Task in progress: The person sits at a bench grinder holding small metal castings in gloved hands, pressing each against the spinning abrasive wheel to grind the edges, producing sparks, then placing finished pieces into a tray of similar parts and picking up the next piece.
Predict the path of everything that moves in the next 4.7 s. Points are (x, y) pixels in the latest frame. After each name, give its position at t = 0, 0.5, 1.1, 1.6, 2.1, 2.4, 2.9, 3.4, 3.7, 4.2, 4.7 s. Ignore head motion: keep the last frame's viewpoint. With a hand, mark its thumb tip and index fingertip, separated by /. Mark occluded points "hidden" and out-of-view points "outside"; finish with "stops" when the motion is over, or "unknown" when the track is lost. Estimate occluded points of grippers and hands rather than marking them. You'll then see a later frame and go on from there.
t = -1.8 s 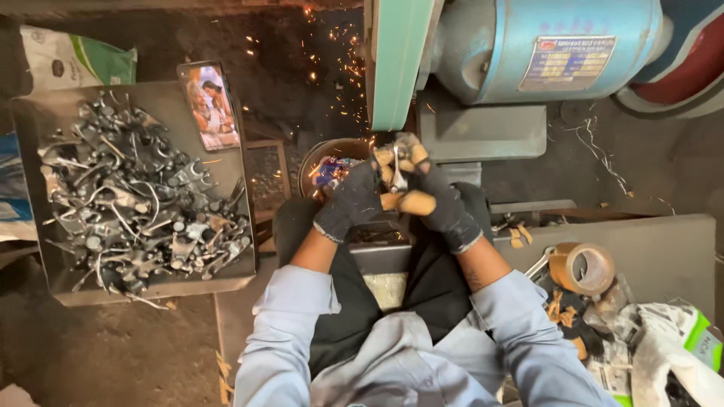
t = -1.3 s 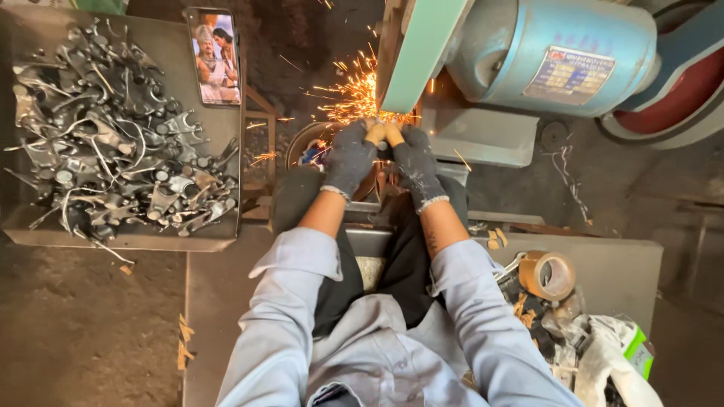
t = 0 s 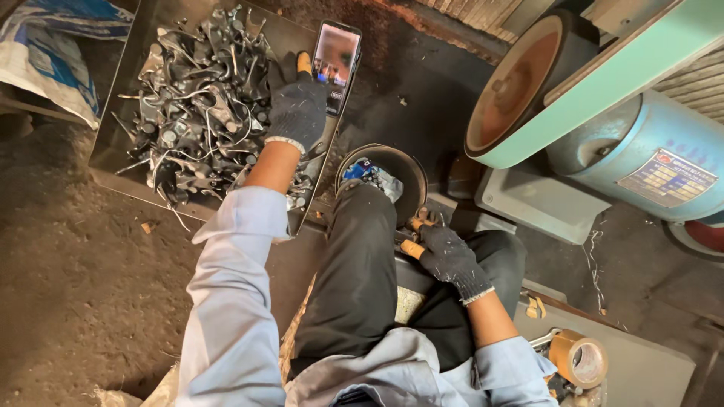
small metal fork casting: (311, 162) (345, 163) (386, 165) (421, 243) (407, 252) (403, 254) (416, 243) (407, 243) (409, 247) (411, 249) hidden
left hand: (318, 89)/(320, 83) (320, 131)/(321, 126) (375, 173)/(365, 155) (322, 155)/(318, 128) (318, 79)/(310, 65) (317, 84)/(322, 81) (424, 223)/(399, 174) (426, 270)/(413, 225) (421, 275)/(414, 241) (425, 274)/(419, 249) (423, 296)/(421, 258)
right hand: (403, 246)/(412, 223) (400, 245)/(408, 223) (410, 217)/(409, 195) (428, 235)/(419, 229) (402, 241)/(413, 238) (397, 241)/(408, 238) (420, 229)/(414, 225) (406, 264)/(402, 251) (412, 256)/(413, 243) (418, 258)/(417, 245) (423, 283)/(418, 242)

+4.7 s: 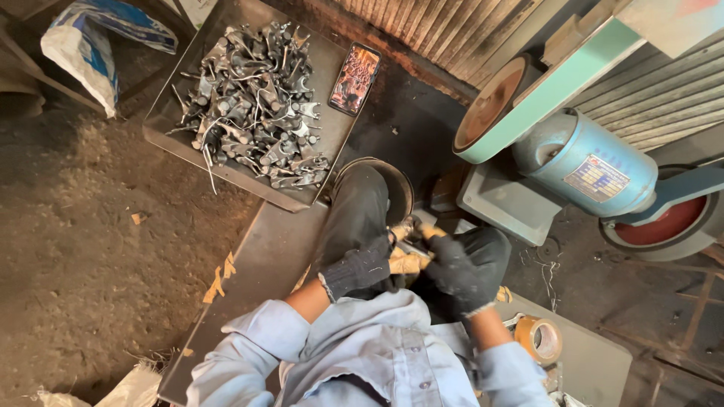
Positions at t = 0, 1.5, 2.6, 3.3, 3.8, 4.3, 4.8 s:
small metal fork casting: hidden hidden hidden hidden (398, 273) (417, 249) (422, 227)
left hand: (415, 268)/(414, 241) (439, 286)/(469, 274) (390, 258)/(443, 273) (372, 237)/(431, 246) (423, 247)/(416, 236) (417, 250)/(414, 220) (408, 243)/(403, 229)
right hand: (416, 257)/(413, 224) (452, 294)/(445, 269) (420, 308)/(414, 286) (409, 298)/(405, 272) (480, 259)/(470, 245) (442, 247)/(442, 234) (439, 223)/(428, 216)

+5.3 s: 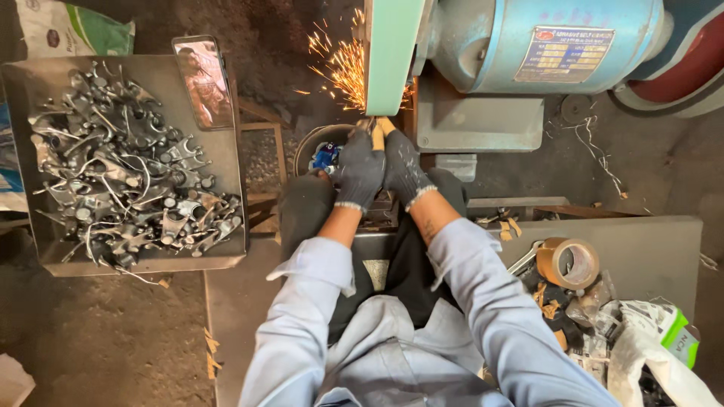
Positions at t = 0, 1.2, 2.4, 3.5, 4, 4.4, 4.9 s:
small metal fork casting: (373, 120) (416, 118) (393, 130) (386, 117) (390, 118) (389, 117) (413, 118)
left hand: (377, 144)/(368, 128) (413, 120)/(415, 118) (390, 146)/(394, 132) (387, 133)/(381, 121) (384, 133)/(393, 124) (385, 122)/(388, 118) (414, 122)/(415, 118)
right hand: (381, 114)/(364, 123) (424, 124)/(423, 113) (396, 137)/(397, 132) (397, 119)/(388, 105) (385, 121)/(382, 124) (396, 122)/(392, 122) (425, 123)/(417, 119)

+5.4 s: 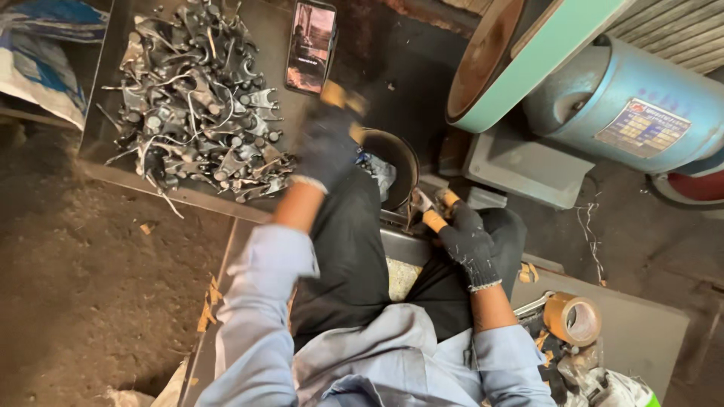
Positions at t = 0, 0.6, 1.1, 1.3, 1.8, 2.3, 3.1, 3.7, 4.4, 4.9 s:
small metal fork casting: (422, 201) (397, 218) (394, 218) (396, 218) (391, 218) (434, 195) (455, 194) (450, 170) (452, 193) (455, 179)
left hand: (355, 130)/(357, 107) (299, 69)/(302, 54) (299, 82)/(300, 74) (304, 69)/(300, 65) (378, 150)/(376, 127) (428, 237)/(423, 210) (455, 227)/(466, 205) (451, 157)/(466, 152) (450, 216)/(437, 158) (458, 210)/(467, 188)
right hand: (426, 215)/(437, 192) (399, 230)/(408, 210) (398, 230)/(404, 210) (398, 232)/(403, 208) (398, 233)/(404, 218) (438, 216)/(430, 203) (454, 216)/(451, 191) (433, 184)/(435, 166) (458, 194)/(438, 185) (446, 200)/(445, 174)

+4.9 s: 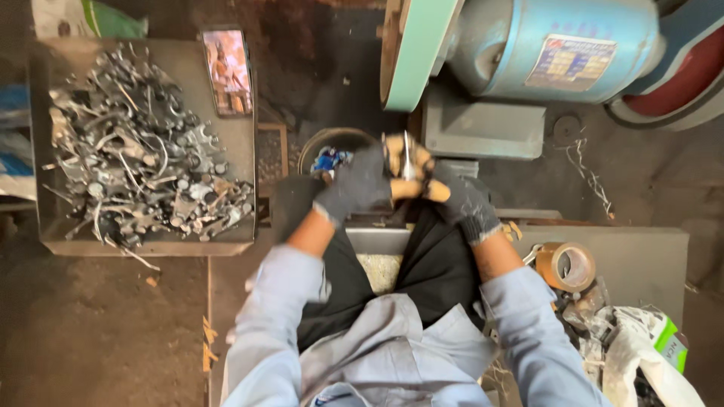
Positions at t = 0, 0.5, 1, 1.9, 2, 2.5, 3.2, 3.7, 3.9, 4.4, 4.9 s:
small metal fork casting: (407, 161) (398, 132) (404, 157) (415, 127) (418, 118) (409, 154) (425, 113) hidden hidden hidden hidden
left hand: (413, 191)/(420, 166) (395, 153)/(408, 143) (405, 189)/(418, 151) (426, 140)/(428, 137) (427, 131)/(431, 135) (410, 162)/(407, 156) (432, 122)/(433, 131) (428, 253)/(417, 241) (437, 292)/(412, 288) (430, 321)/(417, 320) (404, 279)/(397, 252)
right hand: (408, 182)/(399, 157) (391, 158)/(386, 146) (404, 155)/(394, 151) (431, 119)/(426, 121) (433, 111)/(424, 116) (419, 157)/(420, 151) (432, 101)/(424, 99) (392, 224)/(381, 177) (410, 248)/(377, 216) (395, 270)/(356, 252) (396, 242)/(397, 197)

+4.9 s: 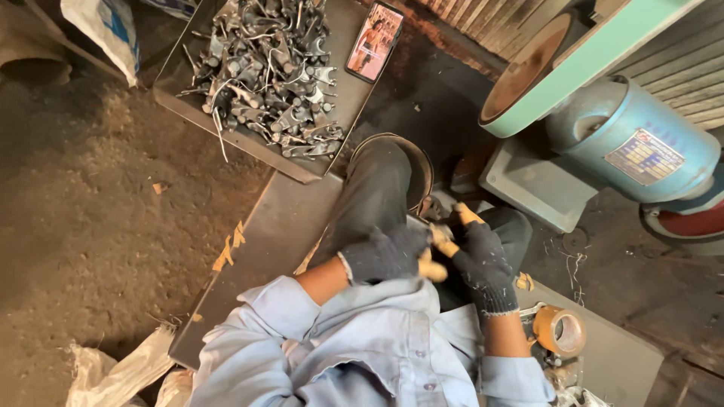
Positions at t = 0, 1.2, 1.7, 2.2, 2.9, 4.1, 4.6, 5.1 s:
small metal fork casting: hidden (462, 193) (461, 152) (475, 152) (498, 167) (479, 165) (478, 158) (476, 152)
left hand: (436, 274)/(433, 253) (456, 198)/(445, 193) (453, 166)/(445, 161) (469, 153)/(469, 154) (497, 168)/(493, 169) (474, 177)/(476, 172) (466, 170)/(464, 165) (472, 160)/(467, 153)
right hand: (440, 242)/(458, 206) (473, 196)/(453, 192) (474, 155)/(458, 153) (482, 154)/(472, 156) (498, 181)/(493, 175) (482, 170)/(480, 163) (477, 160)/(471, 168) (489, 160)/(475, 151)

